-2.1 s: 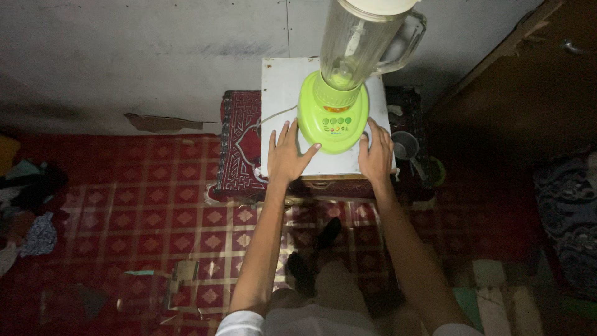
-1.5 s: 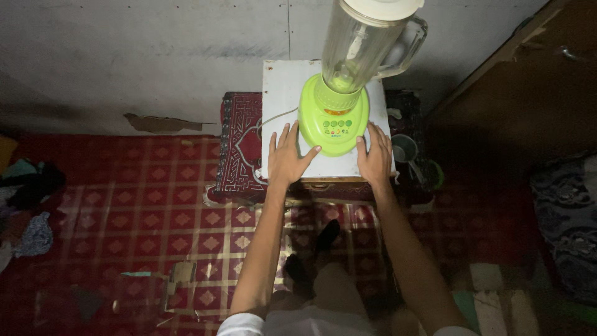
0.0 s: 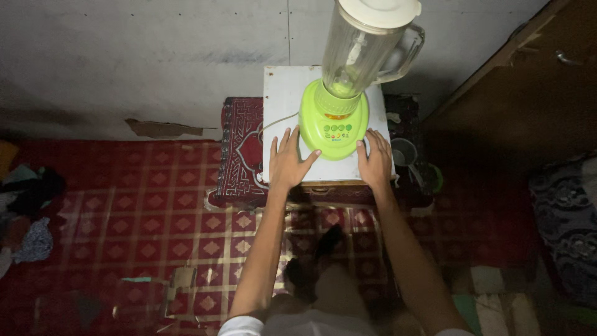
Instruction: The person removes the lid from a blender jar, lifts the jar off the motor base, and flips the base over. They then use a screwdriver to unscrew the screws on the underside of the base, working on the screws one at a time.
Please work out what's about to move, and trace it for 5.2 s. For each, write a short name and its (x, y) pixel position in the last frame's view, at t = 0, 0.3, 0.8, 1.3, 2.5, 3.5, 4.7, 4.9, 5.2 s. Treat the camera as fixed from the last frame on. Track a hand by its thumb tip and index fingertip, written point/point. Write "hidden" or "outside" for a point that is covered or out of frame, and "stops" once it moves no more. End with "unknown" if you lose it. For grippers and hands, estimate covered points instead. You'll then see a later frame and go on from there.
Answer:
white plastic stirring stick: (358, 41) (358, 41) (358, 41) (358, 41) outside outside outside outside (411, 16)
left hand: (320, 152)/(294, 127) (313, 151)/(292, 126) (332, 69)/(302, 28) (364, 7)/outside (327, 9)/outside (330, 6)/outside (334, 6)/outside (332, 6)/outside (324, 17)/outside
right hand: (359, 142)/(366, 131) (356, 146)/(363, 134) (358, 146)/(356, 137) outside outside outside outside outside (452, 6)/(439, 10)

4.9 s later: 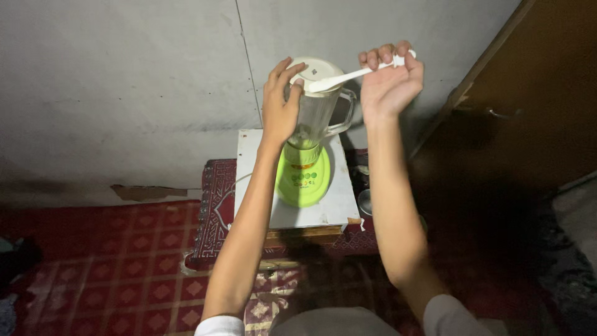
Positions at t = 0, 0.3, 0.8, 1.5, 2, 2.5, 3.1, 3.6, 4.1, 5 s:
white plastic stirring stick: (360, 73) (351, 90) (288, 140) (262, 105) (273, 95) (274, 94) (278, 90) (252, 94) (226, 159) (206, 213)
round cream blender lid: (313, 73) (313, 73) (313, 73) (313, 73) (313, 73) (314, 75) (315, 60) (291, 59) (236, 128) (220, 210)
left hand: (299, 81)/(304, 65) (292, 90)/(300, 71) (273, 130)/(292, 120) (271, 96)/(278, 93) (283, 75)/(285, 74) (280, 76)/(282, 70) (289, 77)/(281, 63) (264, 79)/(258, 63) (222, 137)/(239, 132) (242, 222)/(241, 213)
right hand: (409, 53)/(400, 55) (397, 77)/(388, 80) (325, 138)/(321, 135) (373, 79)/(370, 68) (345, 80)/(345, 76) (341, 79)/(351, 71) (350, 56)/(353, 43) (333, 65)/(331, 56) (283, 135)/(282, 130) (269, 225)/(271, 226)

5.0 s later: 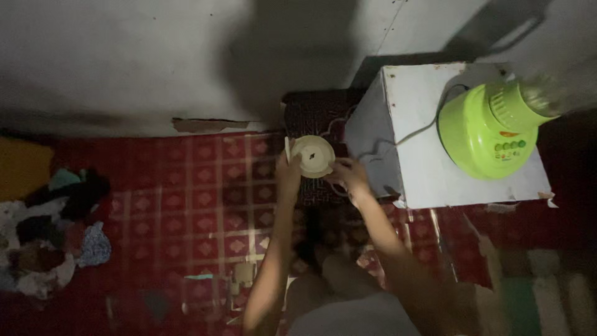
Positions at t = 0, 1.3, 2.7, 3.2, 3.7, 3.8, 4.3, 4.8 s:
white plastic stirring stick: (288, 155) (280, 124) (305, 104) stops
round cream blender lid: (312, 156) (313, 140) (306, 107) stops
clear blender jar with handle: (567, 82) (567, 82) (567, 82) (567, 82) (567, 82) (567, 82) (567, 82) outside
green blade collar: (519, 105) (519, 105) (519, 105) (519, 105) (519, 105) (519, 105) (519, 105) (501, 98)
left hand: (299, 153)/(293, 142) (295, 147)/(301, 149) (304, 149)/(308, 151) (330, 148)/(337, 148) (406, 129)/(415, 128) (419, 124)/(427, 122) (460, 139)/(467, 87) (473, 156)/(479, 108)
right hand: (329, 157)/(328, 156) (323, 165)/(327, 165) (328, 181)/(328, 182) (349, 229)/(344, 223) (455, 241)/(449, 232) (476, 235)/(466, 228) (510, 116)/(581, 117) (499, 86)/outside

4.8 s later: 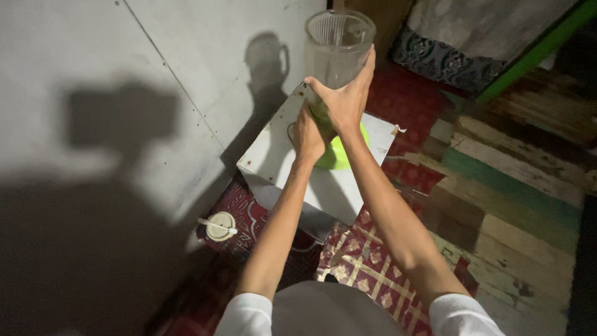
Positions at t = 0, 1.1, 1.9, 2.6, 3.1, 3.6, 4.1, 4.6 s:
clear blender jar with handle: (334, 62) (337, 66) (323, 62) (303, 65) (286, 74) (272, 46) (279, 99) (308, 107)
green blade collar: (321, 117) (329, 122) (340, 117) (338, 115) (322, 120) (285, 127) (260, 176) (270, 172)
left hand: (342, 124)/(311, 98) (345, 139)/(308, 116) (321, 116)/(266, 88) (305, 118)/(258, 112) (290, 127)/(242, 123) (259, 140)/(211, 141) (228, 190)/(205, 185) (243, 183)/(209, 175)
right hand: (307, 82)/(374, 48) (318, 105)/(360, 57) (352, 29)/(349, 51) (290, 22)/(287, 36) (263, 36)/(270, 57) (264, 12)/(256, 20) (282, 34)/(249, 47) (288, 62)/(254, 77)

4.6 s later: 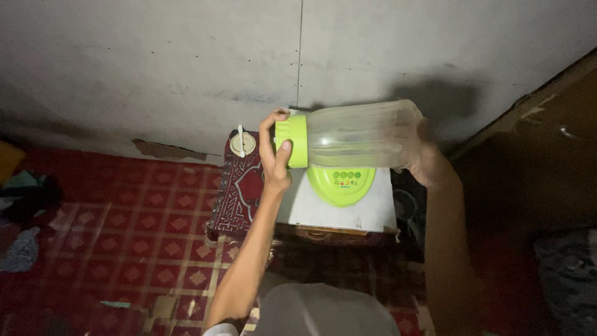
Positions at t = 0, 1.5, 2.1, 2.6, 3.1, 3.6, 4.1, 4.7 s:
clear blender jar with handle: (362, 136) (361, 143) (366, 147) (377, 151) (377, 154) (370, 161) (373, 158) (393, 155)
green blade collar: (292, 142) (289, 152) (295, 161) (304, 163) (309, 169) (303, 178) stops
left hand: (288, 142)/(283, 117) (286, 166)/(286, 133) (295, 178)/(288, 132) (304, 186)/(297, 139) (314, 191)/(303, 136) (296, 165)/(296, 138) (288, 154)/(301, 153) (282, 160)/(298, 167)
right hand: (422, 122)/(394, 109) (400, 165)/(406, 104) (409, 165)/(415, 102) (419, 168)/(426, 109) (416, 172)/(430, 113) (408, 178)/(418, 119) (417, 175)/(426, 117) (431, 171)/(451, 122)

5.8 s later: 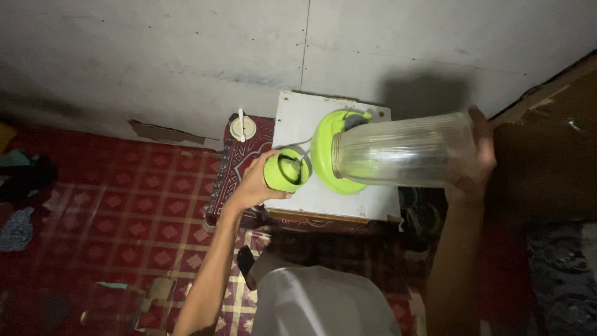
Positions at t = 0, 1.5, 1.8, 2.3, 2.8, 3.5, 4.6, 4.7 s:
clear blender jar with handle: (404, 151) (355, 211) (330, 222) (289, 244) (284, 229) (312, 192) (314, 184) (314, 184)
left hand: (288, 200)/(278, 152) (299, 188)/(311, 176) (281, 191)/(296, 185) (265, 203)/(278, 205) (271, 189)/(278, 191) (288, 213)/(301, 205) (248, 210)/(255, 210) (249, 208)/(256, 208)
right hand: (451, 177)/(473, 111) (368, 248)/(429, 207) (327, 256)/(395, 221) (265, 286)/(338, 252) (261, 256)/(324, 236) (298, 182)/(347, 200) (294, 174)/(342, 192) (292, 176)/(320, 185)

